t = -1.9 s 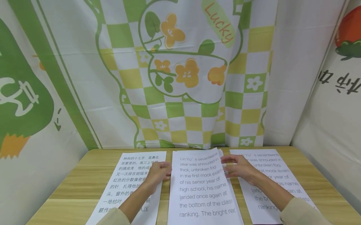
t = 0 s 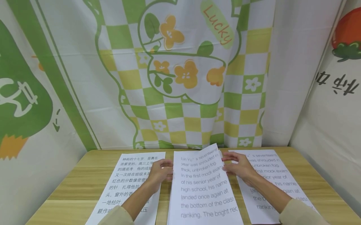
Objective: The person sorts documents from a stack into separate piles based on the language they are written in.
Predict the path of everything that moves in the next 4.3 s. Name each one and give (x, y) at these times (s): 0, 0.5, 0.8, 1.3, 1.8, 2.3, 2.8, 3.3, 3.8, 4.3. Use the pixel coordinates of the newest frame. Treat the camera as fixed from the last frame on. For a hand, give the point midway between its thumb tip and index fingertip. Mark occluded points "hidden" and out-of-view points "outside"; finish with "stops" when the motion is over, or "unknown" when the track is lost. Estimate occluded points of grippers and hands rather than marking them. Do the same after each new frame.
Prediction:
white sheet with English text: (205, 184) (207, 185) (210, 186) (217, 185) (221, 184) (228, 184) (237, 184) (243, 183) (248, 182) (256, 182)
left hand: (168, 164) (172, 166) (175, 167) (180, 165) (184, 164) (190, 164) (197, 165) (203, 165) (208, 165) (217, 167)
right hand: (217, 160) (219, 162) (222, 162) (226, 161) (231, 161) (237, 160) (245, 159) (250, 160) (257, 158) (264, 158)

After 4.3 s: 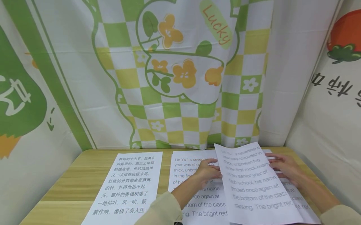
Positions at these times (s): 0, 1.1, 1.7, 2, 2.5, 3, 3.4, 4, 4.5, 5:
white sheet with English text: (253, 181) (264, 181) (269, 180) stops
left hand: (214, 166) (227, 168) (233, 168) (233, 168) (232, 170) (223, 170) (210, 169) (186, 166) (170, 166) (166, 167)
right hand: (260, 158) (273, 159) (278, 158) (278, 159) (277, 158) (259, 159) (247, 161) (234, 164) (225, 167) (221, 166)

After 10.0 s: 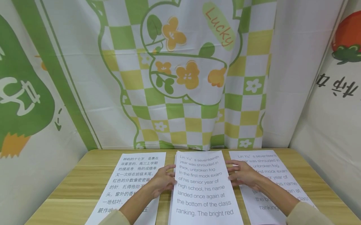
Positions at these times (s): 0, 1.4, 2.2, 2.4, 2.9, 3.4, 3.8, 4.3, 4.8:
white sheet with English text: (204, 184) (212, 184) (218, 183) (220, 183) (223, 184) (228, 183) (233, 183) (239, 184) (243, 184)
left hand: (172, 172) (178, 171) (183, 170) (184, 170) (187, 170) (191, 170) (195, 171) (202, 170) (205, 171)
right hand: (220, 169) (228, 167) (234, 167) (235, 167) (238, 167) (242, 166) (246, 167) (251, 167) (255, 167)

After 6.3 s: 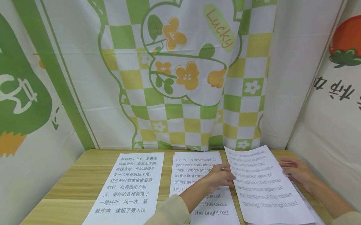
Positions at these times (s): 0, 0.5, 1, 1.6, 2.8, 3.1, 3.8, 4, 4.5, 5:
white sheet with English text: (201, 186) (201, 186) (201, 186) (201, 186) (201, 185) (204, 185) (223, 185) (232, 185) (246, 184) (255, 181)
left hand: (227, 171) (228, 172) (189, 163) (166, 166) (167, 169) (170, 172) (187, 169) (196, 168) (209, 168) (218, 169)
right hand: (275, 163) (277, 162) (241, 164) (221, 167) (218, 168) (218, 170) (234, 166) (240, 165) (253, 164) (264, 164)

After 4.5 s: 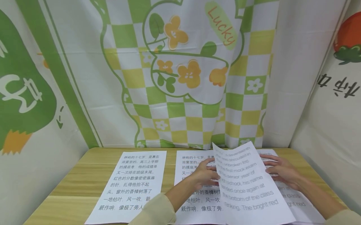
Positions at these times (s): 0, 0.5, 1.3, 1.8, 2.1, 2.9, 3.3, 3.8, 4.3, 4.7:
white sheet with English text: (248, 182) (257, 180) (266, 181) stops
white sheet with Chinese text: (202, 186) (202, 186) (202, 186) (202, 186) (202, 186) (202, 186) (202, 186) (199, 181) stops
left hand: (211, 166) (220, 167) (232, 167) (233, 168) (221, 167) (181, 164) (170, 164) stops
right hand: (255, 162) (267, 162) (278, 165) (281, 164) (275, 161) (233, 167) (223, 164) (222, 162) stops

